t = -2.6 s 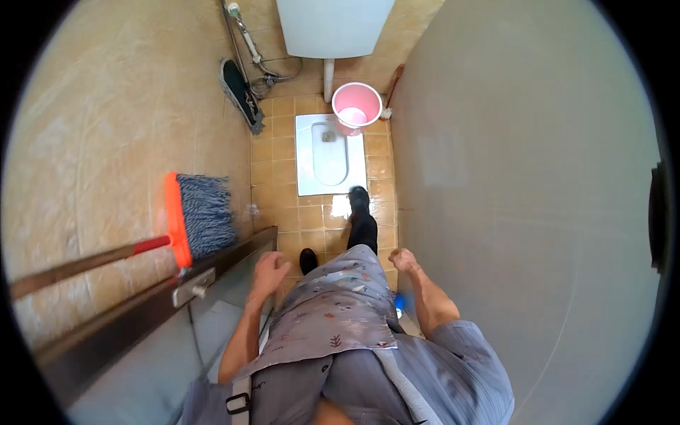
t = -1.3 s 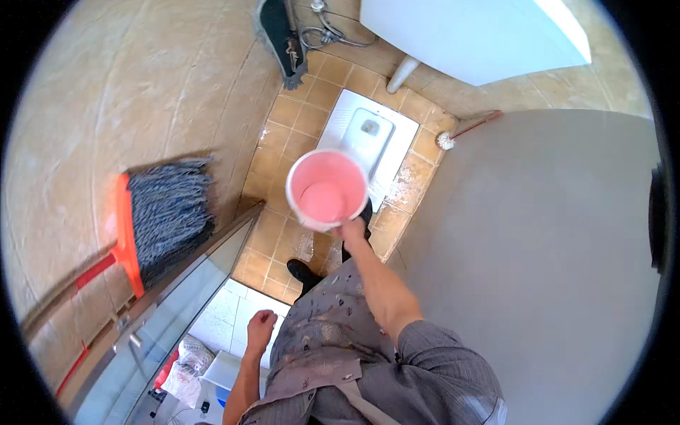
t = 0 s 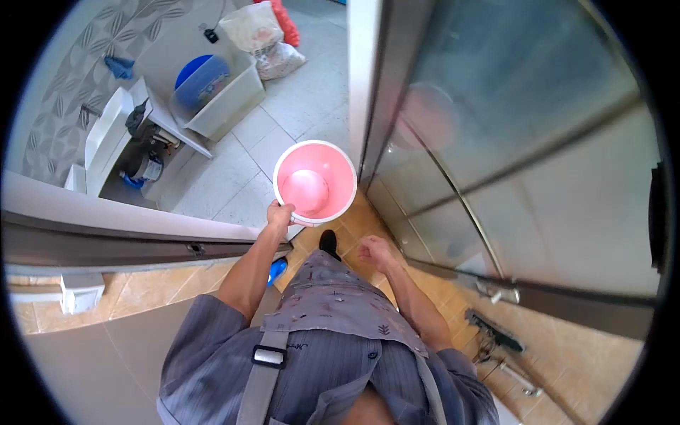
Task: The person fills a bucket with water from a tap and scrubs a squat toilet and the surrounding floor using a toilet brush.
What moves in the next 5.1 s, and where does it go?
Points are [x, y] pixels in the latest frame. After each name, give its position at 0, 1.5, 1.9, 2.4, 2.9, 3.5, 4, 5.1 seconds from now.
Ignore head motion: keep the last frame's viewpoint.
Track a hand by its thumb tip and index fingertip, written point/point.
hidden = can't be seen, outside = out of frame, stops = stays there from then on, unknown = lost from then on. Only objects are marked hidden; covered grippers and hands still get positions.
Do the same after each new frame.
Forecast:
pink plastic bucket: [314, 183] outside outside outside outside outside outside outside
left hand: [294, 205]/[290, 200] [272, 24]/[272, 27] [293, 4]/[293, 7] outside outside outside outside outside
right hand: [362, 238]/[361, 241] [340, 72]/[343, 78] [332, 92]/[333, 95] outside [363, 1]/[364, 1] outside outside outside

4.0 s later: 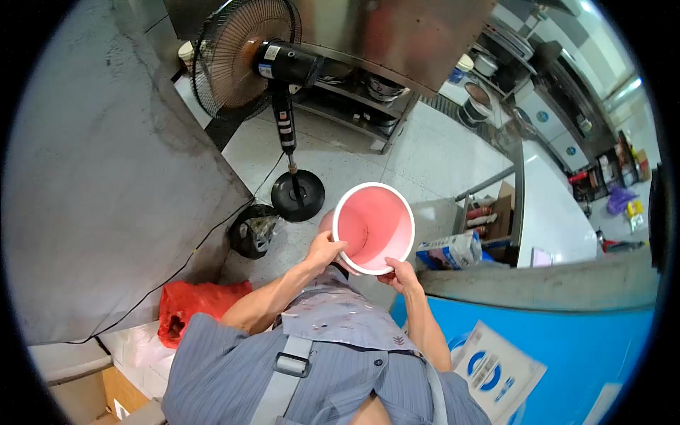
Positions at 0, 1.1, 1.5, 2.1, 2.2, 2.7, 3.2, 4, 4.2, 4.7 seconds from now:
pink plastic bucket: [371, 228] [350, 101] [353, 108] [342, 118] [342, 118] [325, 117] [277, 93] [203, 91] [195, 96] [183, 106]
black pedestal fan: [276, 85] [254, 84] [270, 76] [255, 156] [255, 157] [239, 223] [206, 172] [206, 172] [206, 172] hidden
left hand: [346, 244]/[343, 240] [283, 111]/[274, 116] [284, 110]/[270, 119] [242, 236]/[234, 236] [245, 235]/[234, 238] [250, 329]/[247, 338] [315, 272]/[315, 275] [198, 102]/[200, 110] [195, 107]/[193, 113] [171, 117]/[176, 124]
right hand: [387, 259]/[384, 258] [376, 106]/[373, 108] [378, 111]/[376, 115] [369, 118]/[367, 121] [369, 118]/[367, 121] [352, 116]/[351, 119] [298, 84]/[301, 87] [212, 76]/[219, 79] [202, 78]/[206, 81] [192, 92]/[193, 95]

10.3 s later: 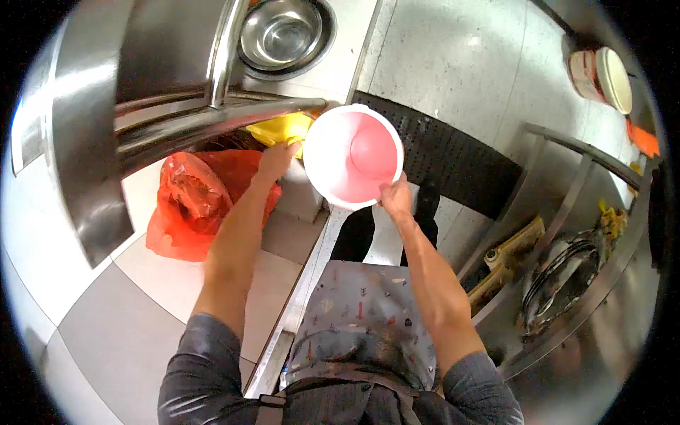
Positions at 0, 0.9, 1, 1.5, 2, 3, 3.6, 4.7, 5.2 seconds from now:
pink plastic bucket: [353, 156] [340, 317] [338, 338] [315, 392] [285, 407] [207, 383] [160, 350] [81, 246] [58, 201]
left hand: [302, 150]/[291, 153] [305, 339]/[309, 332] [315, 357]/[319, 349] [324, 403]/[326, 399] [295, 419]/[297, 418] [210, 387]/[212, 386] [167, 358]/[169, 359] [85, 256]/[85, 253] [61, 214]/[62, 211]
right hand: [384, 184]/[392, 171] [370, 304]/[373, 286] [356, 329]/[360, 308] [298, 383]/[304, 377] [265, 393]/[268, 390] [266, 356]/[265, 354] [189, 330]/[191, 326] [138, 268]/[140, 271] [76, 183]/[79, 181]

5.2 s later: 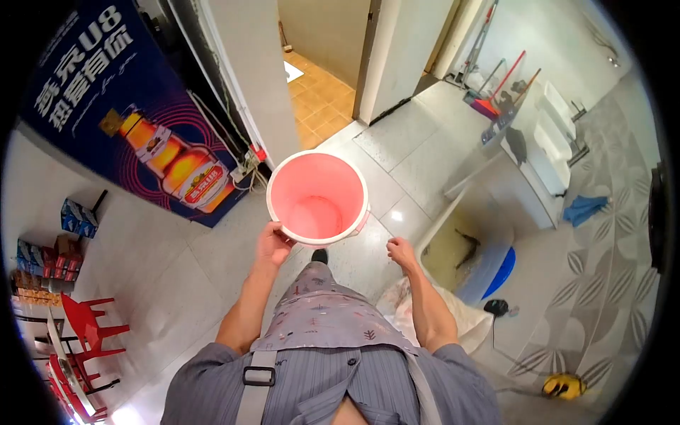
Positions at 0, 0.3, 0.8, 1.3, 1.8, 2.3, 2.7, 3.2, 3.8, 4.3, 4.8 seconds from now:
pink plastic bucket: [318, 199] [336, 136] [346, 61] [346, 37] [319, 22] [296, 16] [265, 21] [241, 26] [228, 21] stops
left hand: [279, 222]/[283, 220] [311, 148]/[316, 147] [331, 70]/[330, 69] [339, 47]/[338, 48] [310, 30]/[312, 31] [287, 21]/[288, 22] [255, 24]/[258, 26] [233, 30]/[234, 32] [226, 24]/[225, 27] stops
right hand: [389, 245]/[388, 246] [401, 229]/[402, 233] [412, 131]/[414, 133] [356, 66]/[358, 69] [350, 56]/[353, 57] [361, 68]/[364, 71] [347, 44]/[349, 46] [285, 20]/[287, 23] [217, 8]/[221, 8] stops

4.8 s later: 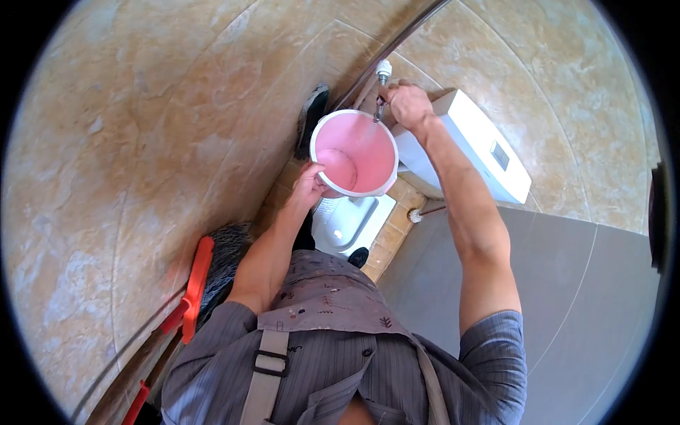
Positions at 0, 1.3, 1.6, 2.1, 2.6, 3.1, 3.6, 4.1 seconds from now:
pink plastic bucket: [354, 153] [368, 161] [366, 158] [361, 160] [361, 162] [361, 160] stops
left hand: [322, 165]/[323, 161] [331, 160]/[337, 159] [326, 147]/[330, 150] [326, 149]/[327, 151] [328, 151]/[329, 153] [328, 145]/[330, 147] [326, 139]/[329, 142] [329, 145]/[330, 146]
right hand: [391, 101]/[389, 99] [394, 187]/[392, 189] [389, 182]/[388, 185] [385, 184]/[383, 187] [384, 186]/[383, 189] [387, 180]/[384, 185] stops

